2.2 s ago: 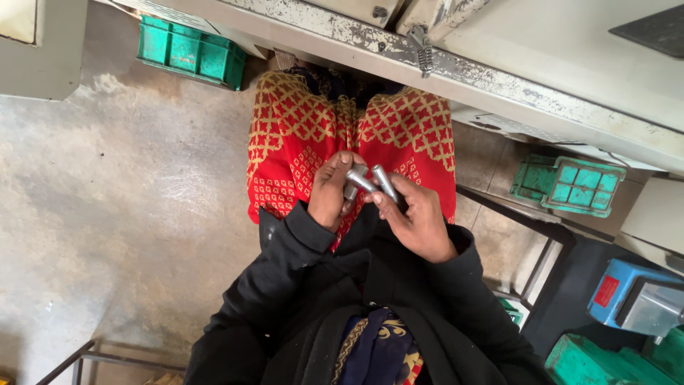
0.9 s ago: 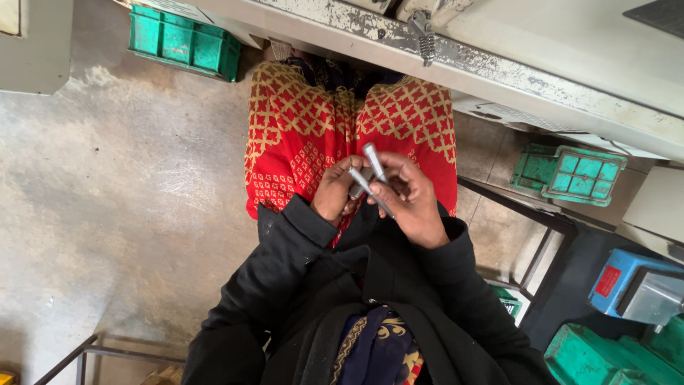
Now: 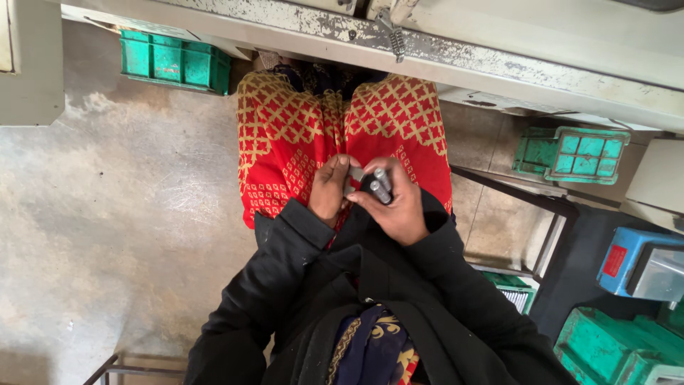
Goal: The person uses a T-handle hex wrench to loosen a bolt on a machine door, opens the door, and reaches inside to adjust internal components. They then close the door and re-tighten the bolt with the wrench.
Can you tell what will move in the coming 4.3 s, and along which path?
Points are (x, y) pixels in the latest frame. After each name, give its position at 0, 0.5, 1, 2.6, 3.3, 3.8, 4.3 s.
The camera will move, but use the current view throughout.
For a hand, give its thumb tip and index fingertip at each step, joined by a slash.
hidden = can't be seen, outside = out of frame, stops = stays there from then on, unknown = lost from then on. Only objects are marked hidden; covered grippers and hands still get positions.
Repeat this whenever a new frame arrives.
pair of machined steel rods: (382, 187) (365, 178) (377, 183) outside hidden hidden hidden
slotted metal gauge plate: (354, 178) (350, 178) (335, 186) (328, 151) (341, 150) (383, 153) (508, 247)
left hand: (342, 157)/(357, 165) (340, 158)/(356, 167) (335, 160)/(346, 167) (354, 125)/(361, 140) (366, 125)/(371, 135) (401, 131)/(412, 129) (448, 186)/(461, 184)
right hand: (351, 196)/(370, 166) (363, 192)/(367, 175) (352, 192)/(373, 183) outside outside outside (531, 245)/(529, 244)

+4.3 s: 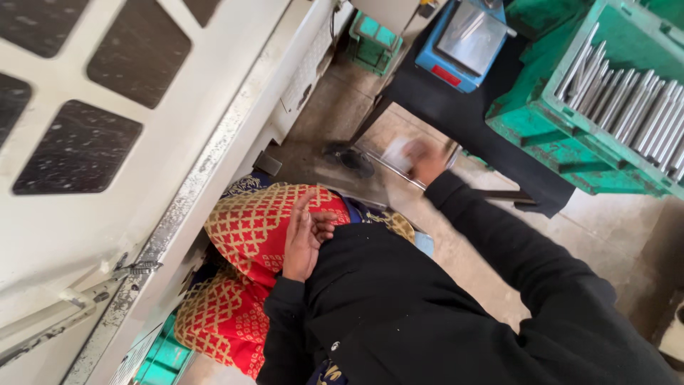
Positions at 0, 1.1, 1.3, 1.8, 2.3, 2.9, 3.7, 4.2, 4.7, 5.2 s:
slotted metal gauge plate: (400, 154) (453, 113) stops
stepped steel rod: hidden hidden hidden (604, 67) (636, 74) (628, 64) (596, 69) (623, 67) (465, 57) (380, 109)
stepped steel rod: hidden hidden hidden (608, 74) (640, 88) (633, 81) (609, 73) (629, 78) (473, 55) (386, 111)
left hand: (304, 211)/(314, 192) (290, 212)/(301, 199) (285, 212)/(298, 199) (283, 214)/(296, 200) (284, 216)/(296, 203) (282, 216)/(294, 204) (281, 216)/(293, 203) (282, 217)/(293, 204) (277, 221)/(288, 206) (278, 222)/(290, 209)
right hand: (401, 139)/(401, 137) (588, 45)/(591, 33) (587, 47)/(598, 26) (601, 32)/(619, 19) outside (674, 38)/outside (616, 35)/(609, 36) (669, 35)/(670, 28) (451, 53)/(451, 52) (384, 102)/(380, 99)

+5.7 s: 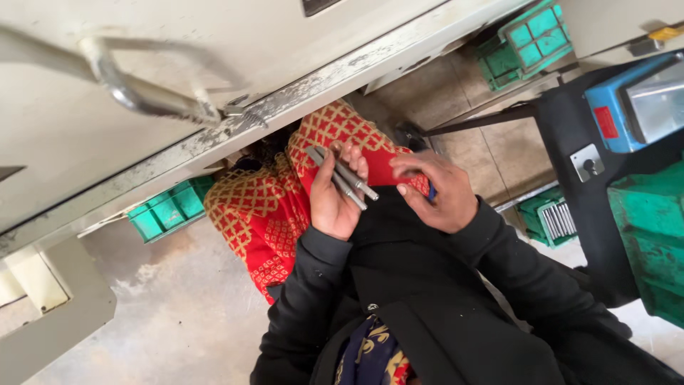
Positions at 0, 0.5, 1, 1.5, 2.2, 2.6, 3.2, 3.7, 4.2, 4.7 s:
stepped steel rod: (337, 179) (328, 193) (320, 195) (221, 260) outside outside outside outside outside outside
stepped steel rod: (347, 174) (337, 188) (330, 190) (414, 204) (171, 108) (165, 124) (167, 125) stops
left hand: (326, 152)/(338, 149) (319, 168)/(325, 154) (311, 166)/(318, 150) (227, 269)/(259, 248) outside outside outside outside outside outside
right hand: (400, 185)/(394, 159) (358, 230)/(350, 200) (365, 233)/(348, 202) (366, 219)/(361, 210) (140, 160)/(99, 106) (106, 158)/(117, 118) (102, 150)/(122, 125) (102, 149)/(113, 124) stops

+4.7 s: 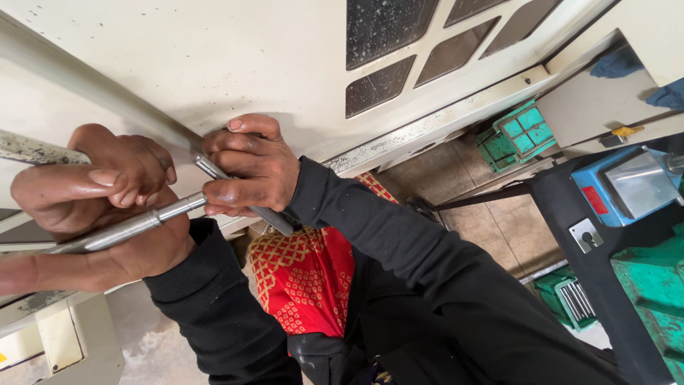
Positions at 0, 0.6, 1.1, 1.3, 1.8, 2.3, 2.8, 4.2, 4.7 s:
left hand: outside/(109, 181) outside/(122, 178) outside/(128, 185) outside/(138, 189) outside/(142, 191) outside/(142, 192) (5, 301)/(137, 184) (6, 300)/(140, 186) (2, 294)/(144, 190)

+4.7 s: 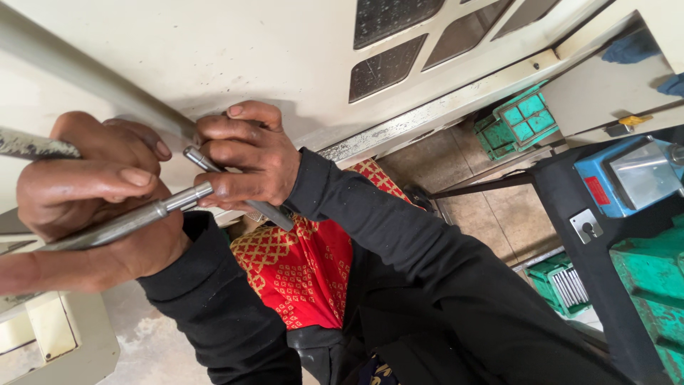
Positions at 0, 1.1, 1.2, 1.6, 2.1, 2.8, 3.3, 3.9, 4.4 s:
stepped steel rod: (94, 234) (97, 234) (98, 234) (100, 235) (103, 235) (104, 234) (110, 233) (118, 227) (113, 226)
left hand: outside/(134, 180) outside/(146, 180) outside/(147, 181) outside/(152, 180) outside/(158, 181) outside/(158, 184) (5, 301)/(154, 167) (15, 291)/(170, 169) (8, 287)/(168, 169)

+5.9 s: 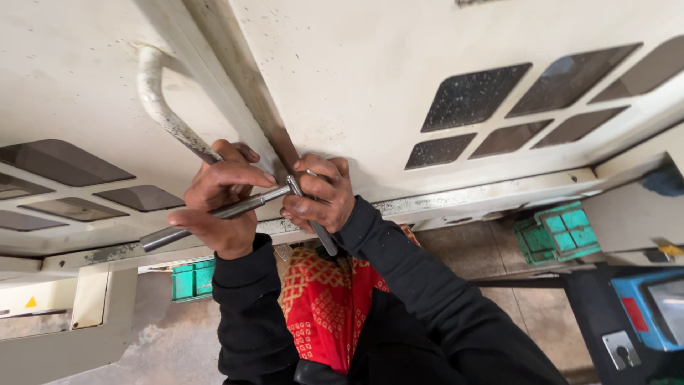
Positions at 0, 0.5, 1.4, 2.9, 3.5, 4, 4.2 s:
stepped steel rod: (312, 215) (319, 216) (328, 214) stops
left hand: (166, 229)/(262, 183) (180, 235)/(268, 185) (204, 222)/(283, 179) (221, 198)/(282, 175) (228, 191)/(285, 173) stops
right hand: (279, 205)/(292, 207) (280, 216)/(298, 210) (290, 215)/(308, 206) (294, 209)/(309, 204) (294, 205)/(310, 201) stops

